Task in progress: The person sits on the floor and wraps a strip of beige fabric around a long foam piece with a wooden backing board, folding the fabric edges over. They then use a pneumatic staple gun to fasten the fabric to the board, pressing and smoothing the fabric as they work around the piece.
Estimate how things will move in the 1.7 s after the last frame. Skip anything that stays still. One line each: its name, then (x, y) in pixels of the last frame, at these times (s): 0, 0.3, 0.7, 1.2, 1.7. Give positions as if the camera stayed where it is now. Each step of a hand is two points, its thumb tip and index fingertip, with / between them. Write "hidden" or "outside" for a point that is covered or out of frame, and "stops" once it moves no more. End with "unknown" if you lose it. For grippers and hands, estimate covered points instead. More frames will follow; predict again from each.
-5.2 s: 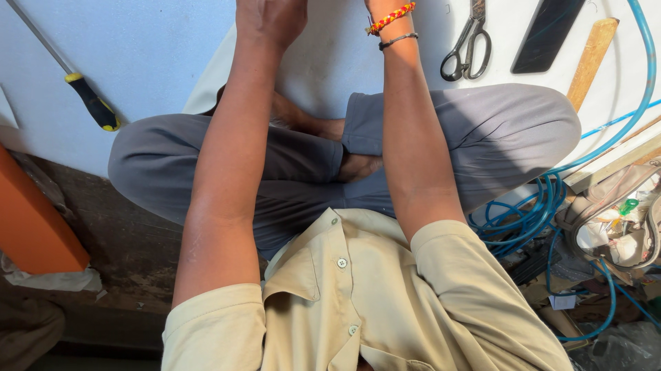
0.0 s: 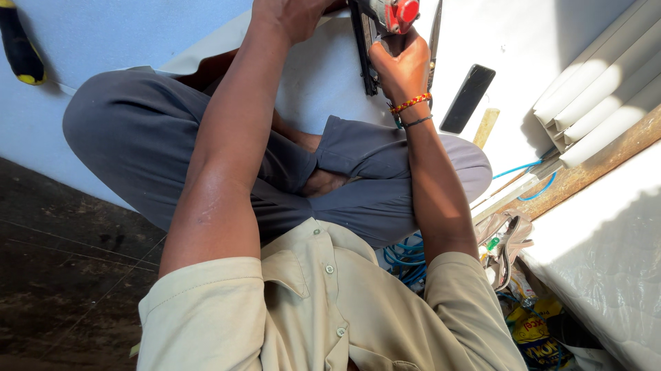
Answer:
beige fabric-wrapped foam board: hidden (232, 38) (218, 5) outside outside
pneumatic staple gun: (384, 26) outside outside outside outside
right hand: (377, 42)/(383, 28) outside outside outside outside

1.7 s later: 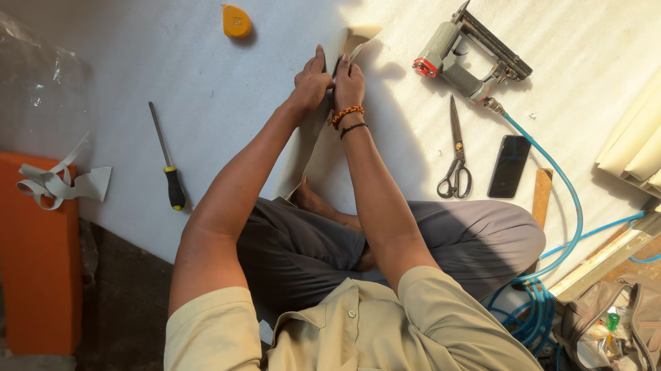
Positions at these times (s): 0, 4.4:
pneumatic staple gun: (468, 57) (365, 99)
left hand: (335, 78)/(319, 41) (320, 76)/(336, 60)
right hand: (346, 39)/(334, 59) (368, 88)/(376, 87)

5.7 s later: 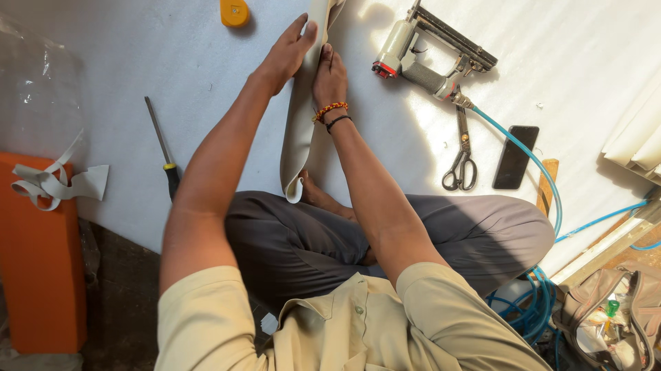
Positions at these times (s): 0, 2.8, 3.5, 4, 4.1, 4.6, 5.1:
beige fabric-wrapped foam board: (304, 95) hidden hidden (296, 105) (296, 95) (313, 67) (343, 122)
pneumatic staple gun: (431, 54) (403, 80) (355, 79) (411, 58) (422, 54) (428, 62) (428, 62)
right hand: (326, 31)/(317, 41) (405, 94)/(423, 84) (360, 79)/(365, 76) unknown

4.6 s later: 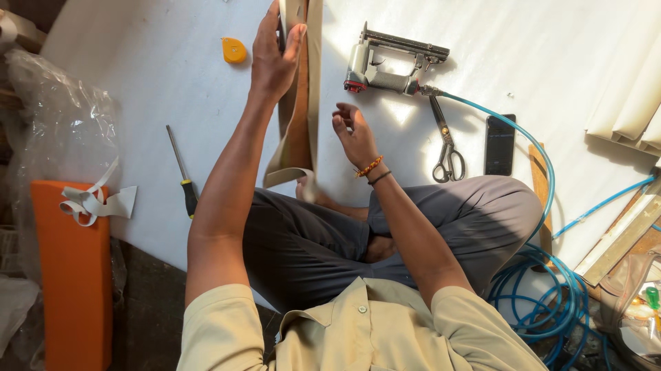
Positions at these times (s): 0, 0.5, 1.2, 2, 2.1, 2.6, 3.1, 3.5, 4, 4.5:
beige fabric-wrapped foam board: (299, 82) (327, 121) (352, 153) (306, 202) (310, 170) (307, 169) (342, 209) (369, 238) (371, 262) (379, 250)
left hand: (299, 29)/(288, 8) (287, 110)/(306, 89) (336, 243)/(318, 229) (214, 177)/(197, 142) (218, 163)/(208, 139) (284, 174)/(266, 162) (283, 192)/(295, 182) (320, 240)/(333, 222) (325, 252)/(333, 255) (325, 239)/(341, 230)
right hand: (333, 119)/(335, 108) (347, 135)/(330, 137) (348, 170)/(324, 161) (335, 232)/(341, 183) (340, 208)/(347, 165) (348, 212)/(356, 180) (361, 232)/(365, 185) (380, 220)/(366, 186) (397, 255)/(384, 205) (406, 238)/(399, 198)

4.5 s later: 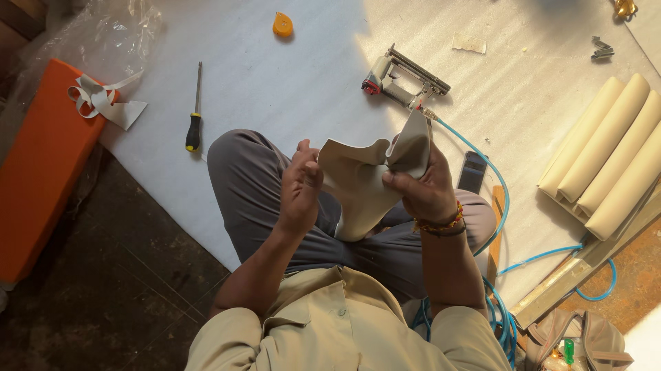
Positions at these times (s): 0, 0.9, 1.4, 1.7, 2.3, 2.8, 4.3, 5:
beige fabric-wrapped foam board: (364, 185) (370, 180) (381, 197) (388, 201) (410, 213) (416, 197) (357, 170) (369, 188)
pneumatic staple gun: (403, 78) (403, 78) (403, 78) (403, 78) (403, 78) (403, 78) (411, 84) (423, 83)
left hand: (322, 162)/(336, 163) (341, 163)/(347, 162) (356, 160)/(356, 157) (374, 155)/(375, 152) (412, 170)/(413, 177) (433, 163)/(438, 155) (351, 94)/(353, 106) (367, 118)/(360, 128)
right hand: (389, 178)/(392, 145) (394, 162)/(389, 139) (419, 190)/(404, 167) (426, 198)/(410, 175) (454, 191)/(428, 184) (476, 113)/(426, 93) (397, 104)/(413, 90) (437, 119)/(439, 102)

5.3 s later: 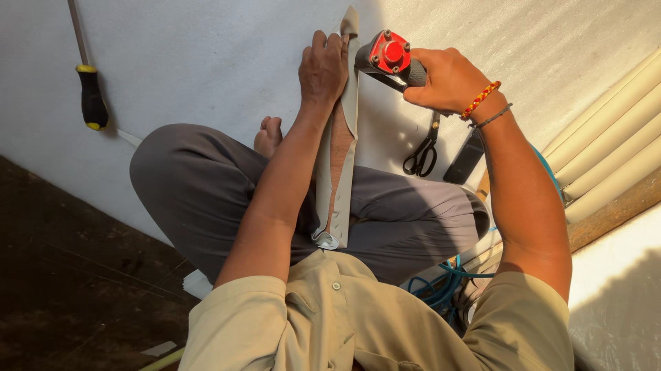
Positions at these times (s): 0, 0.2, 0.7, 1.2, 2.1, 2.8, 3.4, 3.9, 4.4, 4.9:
beige fabric-wrapped foam board: (340, 136) (341, 137) (338, 130) (318, 121) (306, 115) (314, 113) (325, 129) (328, 123) stops
pneumatic staple gun: (393, 60) (381, 54) (452, 22) (441, 73) stops
left hand: (347, 40)/(336, 52) (348, 41)/(337, 51) (344, 35)/(332, 49) (322, 55)/(309, 55) (295, 54)/(301, 75) (304, 45)/(310, 70) (313, 58)/(316, 73) stops
right hand: (410, 93)/(406, 67) (401, 86)/(399, 60) (440, 47)/(452, 16) (340, 90)/(344, 81) (295, 137)/(327, 88) (302, 132)/(328, 87) (321, 137)/(346, 83) (322, 128)/(345, 69) (323, 122)/(346, 62) (324, 119)/(341, 62)

